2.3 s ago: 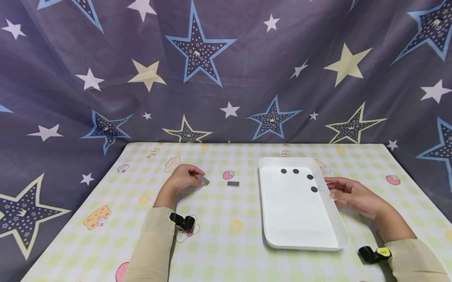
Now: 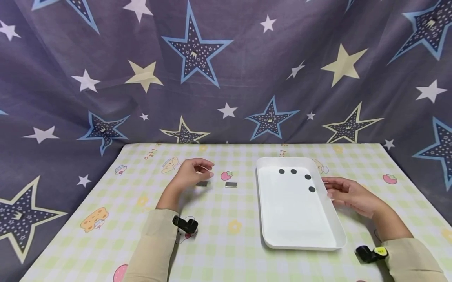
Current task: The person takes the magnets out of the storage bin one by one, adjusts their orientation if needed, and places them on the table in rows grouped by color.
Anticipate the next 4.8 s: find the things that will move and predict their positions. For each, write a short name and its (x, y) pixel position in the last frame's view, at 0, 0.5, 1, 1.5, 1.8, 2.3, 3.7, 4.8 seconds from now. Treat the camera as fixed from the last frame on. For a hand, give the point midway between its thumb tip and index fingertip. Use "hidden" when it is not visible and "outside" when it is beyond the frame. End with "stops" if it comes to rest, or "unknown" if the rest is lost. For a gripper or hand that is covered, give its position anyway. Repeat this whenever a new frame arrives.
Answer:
left hand: (207, 170) (214, 168) (222, 167) (232, 171) (238, 174) (247, 174) (274, 164) (299, 175)

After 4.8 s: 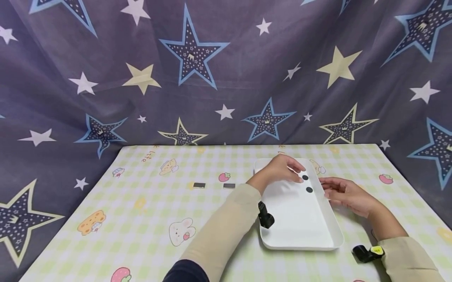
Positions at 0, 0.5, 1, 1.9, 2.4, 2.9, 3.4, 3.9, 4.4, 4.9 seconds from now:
black round magnet: (309, 190) (309, 190) (309, 190) (309, 191) (308, 186) (311, 180) (307, 178) (298, 177) (285, 178) (274, 180)
left hand: (297, 176) (303, 187) (303, 189) (303, 192) (302, 187) (306, 180) (302, 179) (292, 178) (280, 178) (269, 181)

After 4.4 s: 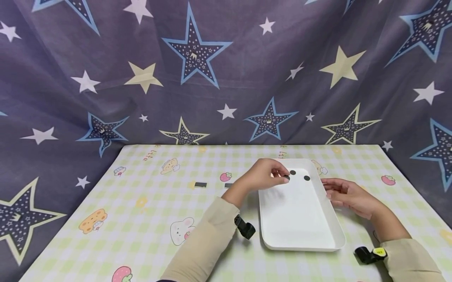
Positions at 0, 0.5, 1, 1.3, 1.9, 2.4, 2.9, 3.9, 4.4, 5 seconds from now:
black round magnet: (287, 178) (276, 180) (265, 183) (258, 184) (247, 187) (240, 192) (236, 197) stops
left hand: (282, 178) (271, 181) (261, 184) (254, 185) (243, 189) (235, 193) (232, 198) (232, 196) (237, 190) (243, 186)

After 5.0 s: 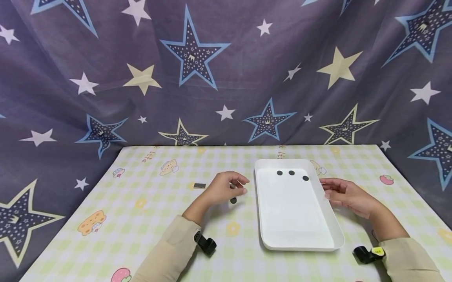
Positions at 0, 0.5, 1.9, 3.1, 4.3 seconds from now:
left hand: (241, 186) (248, 181) (272, 172) (279, 166) (276, 172)

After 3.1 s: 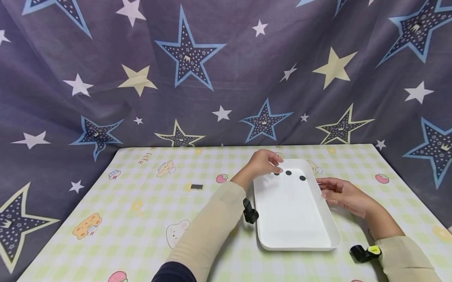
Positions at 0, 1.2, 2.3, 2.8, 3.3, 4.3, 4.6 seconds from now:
black round magnet: (276, 173) (277, 173) (285, 180) (287, 180) (289, 178) (284, 171) (281, 171)
left hand: (275, 166) (273, 173) (279, 179) (281, 181) (283, 177) (278, 172) (275, 173)

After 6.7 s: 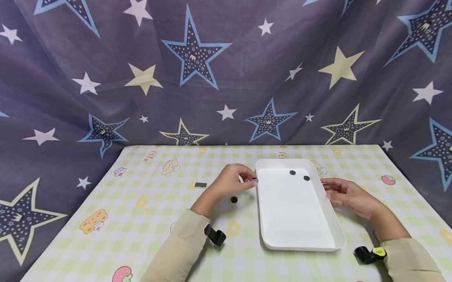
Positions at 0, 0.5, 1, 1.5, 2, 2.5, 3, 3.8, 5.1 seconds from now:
black round magnet: (255, 179) (246, 183) (238, 185) (229, 187) (224, 190) (219, 194) (218, 197) stops
left hand: (251, 181) (242, 184) (234, 186) (226, 189) (221, 191) (215, 196) (213, 199) (217, 190) (226, 180)

